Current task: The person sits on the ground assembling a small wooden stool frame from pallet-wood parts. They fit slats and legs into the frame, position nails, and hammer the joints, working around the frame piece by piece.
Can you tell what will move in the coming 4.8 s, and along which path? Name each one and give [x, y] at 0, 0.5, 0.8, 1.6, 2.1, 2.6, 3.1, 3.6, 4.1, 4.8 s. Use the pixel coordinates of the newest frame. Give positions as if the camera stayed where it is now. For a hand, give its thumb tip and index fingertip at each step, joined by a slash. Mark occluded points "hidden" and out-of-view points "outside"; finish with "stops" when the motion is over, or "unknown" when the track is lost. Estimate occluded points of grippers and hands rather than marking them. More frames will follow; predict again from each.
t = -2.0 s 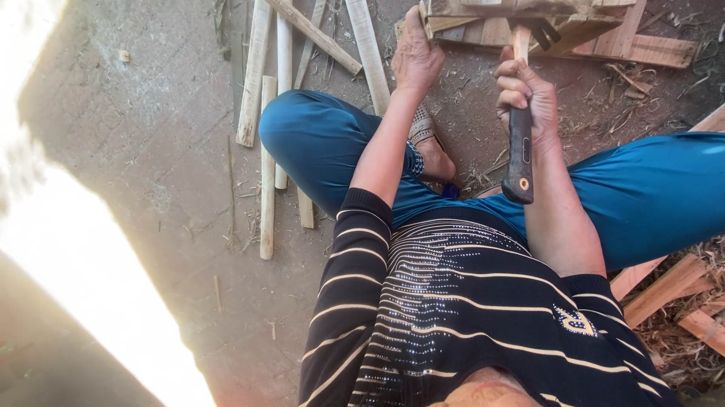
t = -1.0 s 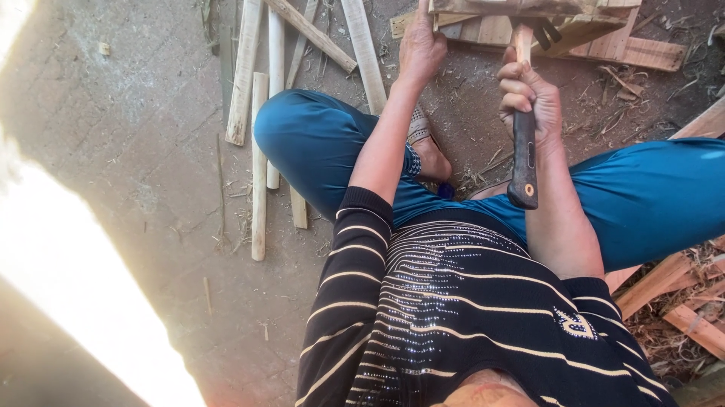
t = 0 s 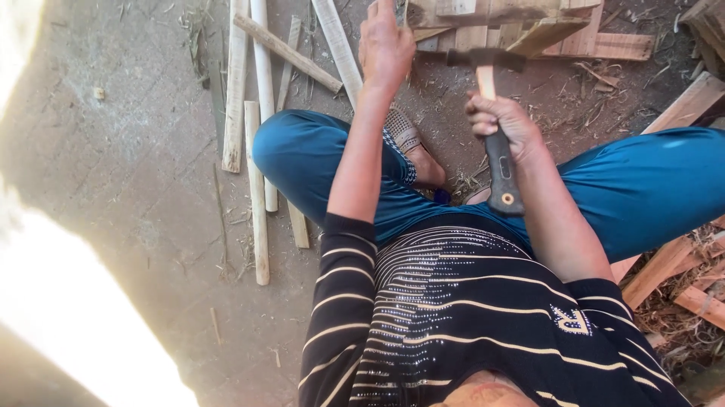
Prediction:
claw hammer with wooden handle and black grip: [492, 113] [510, 153] [522, 145] [549, 136] [525, 79] [512, 49] [506, 65] [511, 64] [506, 67] [498, 74]
left hand: [399, 33]/outside [490, 122]/[500, 119] [506, 131]/[496, 132] [501, 124]/[503, 124] [488, 70]/[487, 71] [452, 5]/[451, 4] [451, 7]/[449, 2] outside outside/[446, 0] outside
right hand: [479, 100]/[473, 92] [497, 125]/[492, 116] [510, 122]/[511, 116] [523, 124]/[540, 114] [500, 60]/[521, 32] [494, 15]/outside [485, 50]/[487, 31] [492, 62]/[497, 43] [487, 66]/[498, 29] [483, 77]/[494, 26]

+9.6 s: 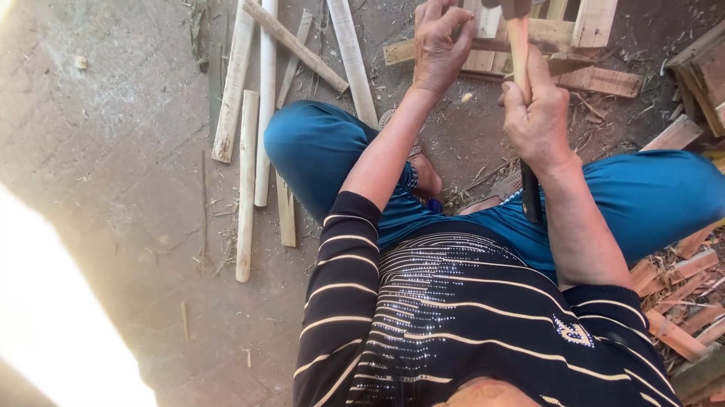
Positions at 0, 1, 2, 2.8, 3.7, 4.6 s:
left hand: [471, 22]/[470, 25] [475, 24]/[474, 20] [472, 21]/[472, 24] [463, 57]/[455, 58] [452, 40]/[460, 41] [462, 38]/[469, 38]
right hand: [509, 84]/[520, 38] [508, 92]/[520, 42] [517, 82]/[540, 36] [518, 86]/[534, 41] [507, 95]/[516, 51] [505, 104]/[515, 52]

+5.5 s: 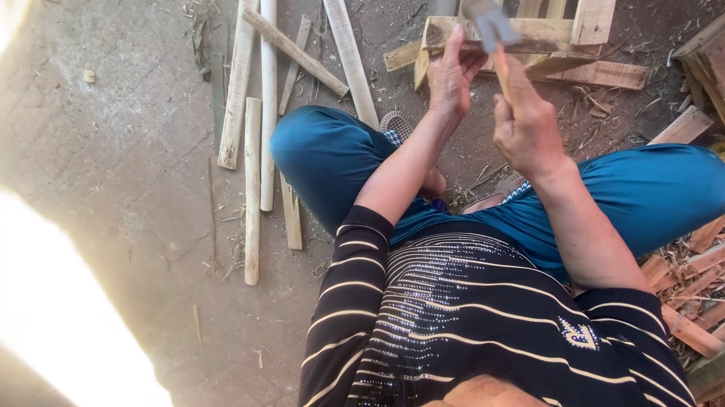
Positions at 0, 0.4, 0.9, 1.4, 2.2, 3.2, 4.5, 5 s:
claw hammer with wooden handle and black grip: [510, 96] [521, 91] [520, 92] [522, 96] [532, 92] [523, 91] [591, 93] [597, 101]
wooden stool frame: [521, 34] [519, 29] [521, 32] [525, 35] [531, 33] [537, 32] [537, 40] [546, 43]
left hand: [459, 38]/[471, 41] [458, 35]/[466, 33] [458, 36]/[469, 37] [463, 36]/[472, 38] [464, 34]/[476, 36] [470, 36]/[476, 42] [483, 48]/[486, 43] [478, 49]/[482, 45]
right hand: [502, 100]/[510, 55] [508, 94]/[527, 52] [508, 92]/[524, 50] [510, 93]/[521, 50] [521, 84]/[535, 35] [518, 91]/[527, 44] [590, 74]/[604, 39] [594, 77]/[606, 46]

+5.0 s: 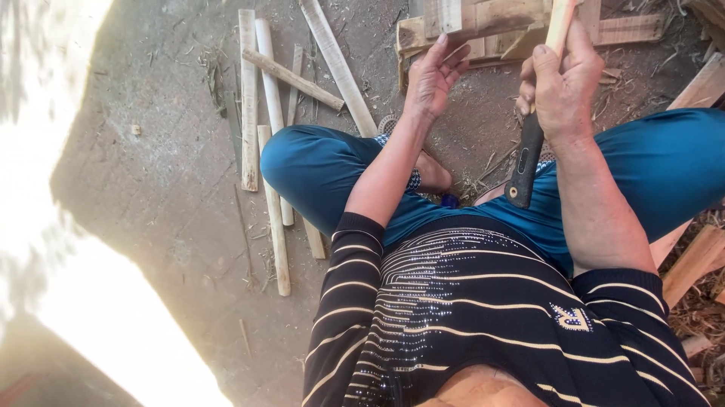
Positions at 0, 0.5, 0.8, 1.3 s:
claw hammer with wooden handle and black grip: [549, 70] [557, 74] [553, 77] [531, 80]
left hand: [442, 43]/[449, 38] [419, 49]/[417, 37] [386, 34]/[374, 15] [394, 66]/[377, 33]
right hand: [539, 46]/[543, 14] [548, 46]/[557, 13] [543, 52]/[554, 14] [518, 57]/[526, 15]

